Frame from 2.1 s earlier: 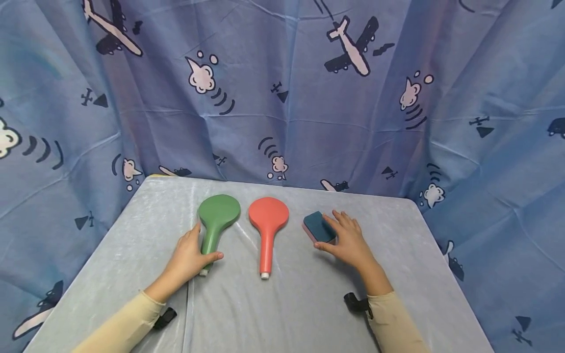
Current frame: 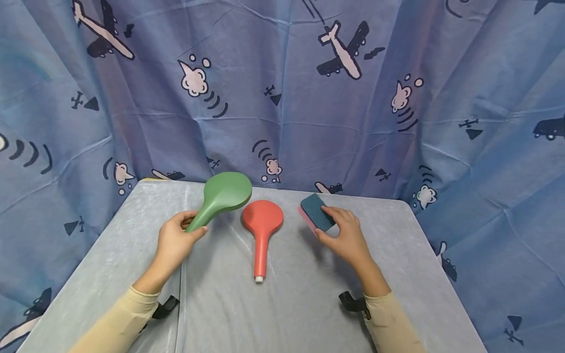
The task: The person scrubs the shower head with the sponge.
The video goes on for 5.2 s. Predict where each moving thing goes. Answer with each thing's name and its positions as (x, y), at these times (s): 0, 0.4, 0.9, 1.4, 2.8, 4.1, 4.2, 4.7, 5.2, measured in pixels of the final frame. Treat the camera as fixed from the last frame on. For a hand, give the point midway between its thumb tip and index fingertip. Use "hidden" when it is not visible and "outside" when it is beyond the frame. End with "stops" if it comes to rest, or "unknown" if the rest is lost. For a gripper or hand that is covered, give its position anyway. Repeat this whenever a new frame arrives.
green shower head: (219, 200) (236, 202) (255, 213) (254, 213) (247, 214) (254, 213) (255, 214) (257, 219) (256, 219)
blue and pink sponge: (317, 213) (318, 208) (310, 205) (297, 208) (274, 225) (288, 210) (300, 203) (296, 208) (289, 212)
left hand: (213, 219) (225, 221) (239, 231) (240, 231) (240, 232) stops
right hand: (328, 219) (329, 215) (323, 213) (309, 219) (290, 234) (299, 222) (310, 215) (307, 219) (304, 224)

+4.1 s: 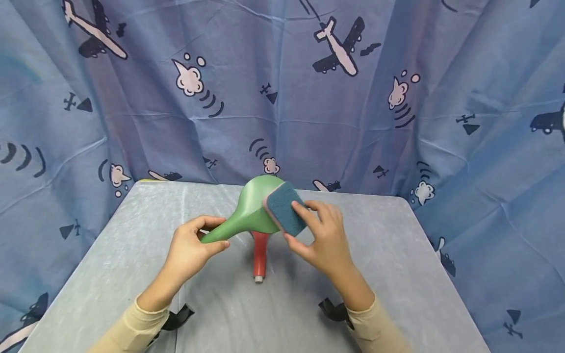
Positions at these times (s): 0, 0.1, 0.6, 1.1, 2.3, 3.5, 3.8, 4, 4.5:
green shower head: (252, 213) (252, 214) (254, 219) (253, 219) (253, 224) (261, 228) (250, 231) (261, 228) (264, 234)
blue and pink sponge: (286, 209) (298, 202) (293, 207) (287, 211) (285, 213) (297, 204) (277, 218) (294, 205) (292, 207)
left hand: (238, 233) (238, 234) (242, 235) (241, 236) (241, 238) (245, 241) (245, 241) (246, 242) (248, 245)
right hand: (298, 220) (308, 213) (305, 218) (302, 223) (299, 223) (308, 215) (294, 225) (304, 215) (303, 216)

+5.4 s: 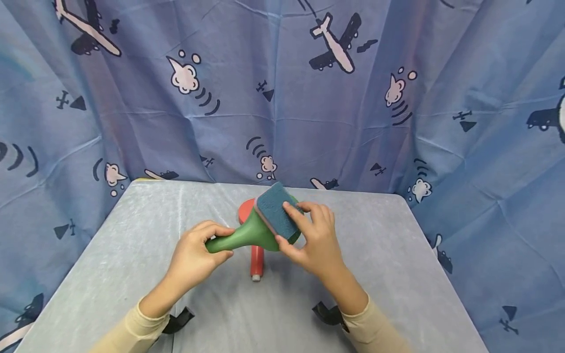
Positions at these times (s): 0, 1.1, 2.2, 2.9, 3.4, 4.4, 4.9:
green shower head: (254, 232) (254, 219) (253, 211) (246, 201) (245, 199) (245, 210) (250, 213)
blue and pink sponge: (278, 211) (291, 203) (305, 196) (295, 199) (291, 202) (288, 206) (296, 205)
left hand: (244, 242) (238, 237) (236, 231) (232, 226) (232, 223) (239, 229) (242, 234)
right hand: (292, 221) (301, 214) (314, 206) (304, 213) (299, 217) (295, 224) (307, 221)

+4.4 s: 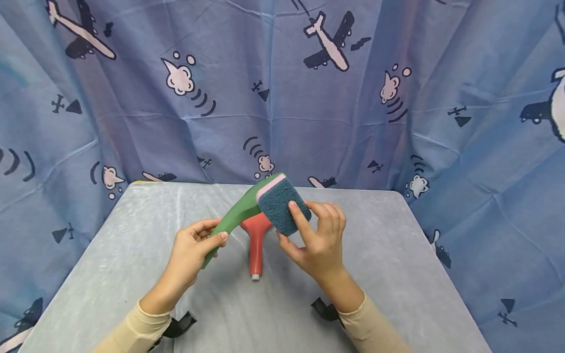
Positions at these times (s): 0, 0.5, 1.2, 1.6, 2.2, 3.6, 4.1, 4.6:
green shower head: (242, 210) (247, 213) (241, 217) (251, 212) (258, 222) (261, 216) (259, 210) (263, 211)
blue and pink sponge: (283, 204) (292, 203) (282, 219) (306, 196) (315, 195) (322, 196) (313, 192) (311, 193)
left hand: (236, 229) (240, 233) (238, 232) (240, 234) (240, 241) (242, 243) (243, 238) (247, 236)
right hand: (291, 222) (302, 219) (302, 230) (321, 209) (333, 204) (343, 206) (333, 199) (329, 198)

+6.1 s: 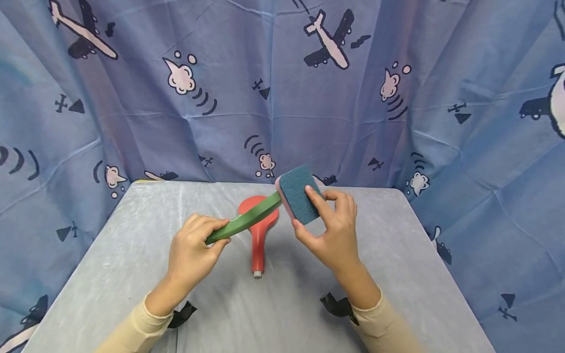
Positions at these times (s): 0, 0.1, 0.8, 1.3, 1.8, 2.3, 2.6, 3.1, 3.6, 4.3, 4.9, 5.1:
green shower head: (250, 218) (248, 218) (249, 221) (232, 234) (234, 233) (244, 226) (258, 213) (262, 208) (259, 200) (256, 209) (255, 218) (255, 219)
blue and pink sponge: (299, 195) (287, 205) (283, 207) (261, 224) (262, 222) (275, 213) (311, 188) (314, 187) (314, 186) (305, 191) (305, 191) (295, 199)
left hand: (239, 229) (238, 229) (241, 232) (241, 234) (242, 233) (243, 232) (243, 232) (244, 231) (238, 225) (245, 232) (251, 242) (253, 244)
right hand: (309, 206) (301, 211) (291, 220) (275, 233) (279, 230) (291, 220) (321, 196) (328, 196) (330, 194) (318, 206) (316, 206) (312, 210)

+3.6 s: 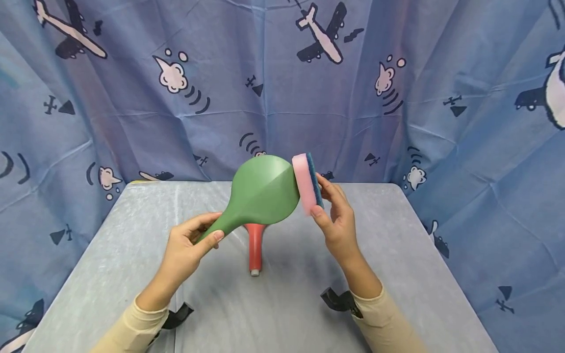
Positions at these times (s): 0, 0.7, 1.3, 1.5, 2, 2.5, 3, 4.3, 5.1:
green shower head: (253, 199) (250, 208) (249, 217) (249, 218) (237, 238) (250, 193) (245, 224) (248, 216) (245, 211)
blue and pink sponge: (307, 183) (298, 189) (298, 189) (289, 197) (264, 218) (258, 223) (271, 211) (295, 195) (288, 198)
left hand: (233, 225) (240, 231) (246, 241) (248, 243) (252, 246) (250, 244) (248, 245) (243, 245) (242, 241)
right hand: (323, 191) (312, 203) (310, 204) (305, 208) (285, 226) (280, 229) (286, 224) (304, 209) (300, 211)

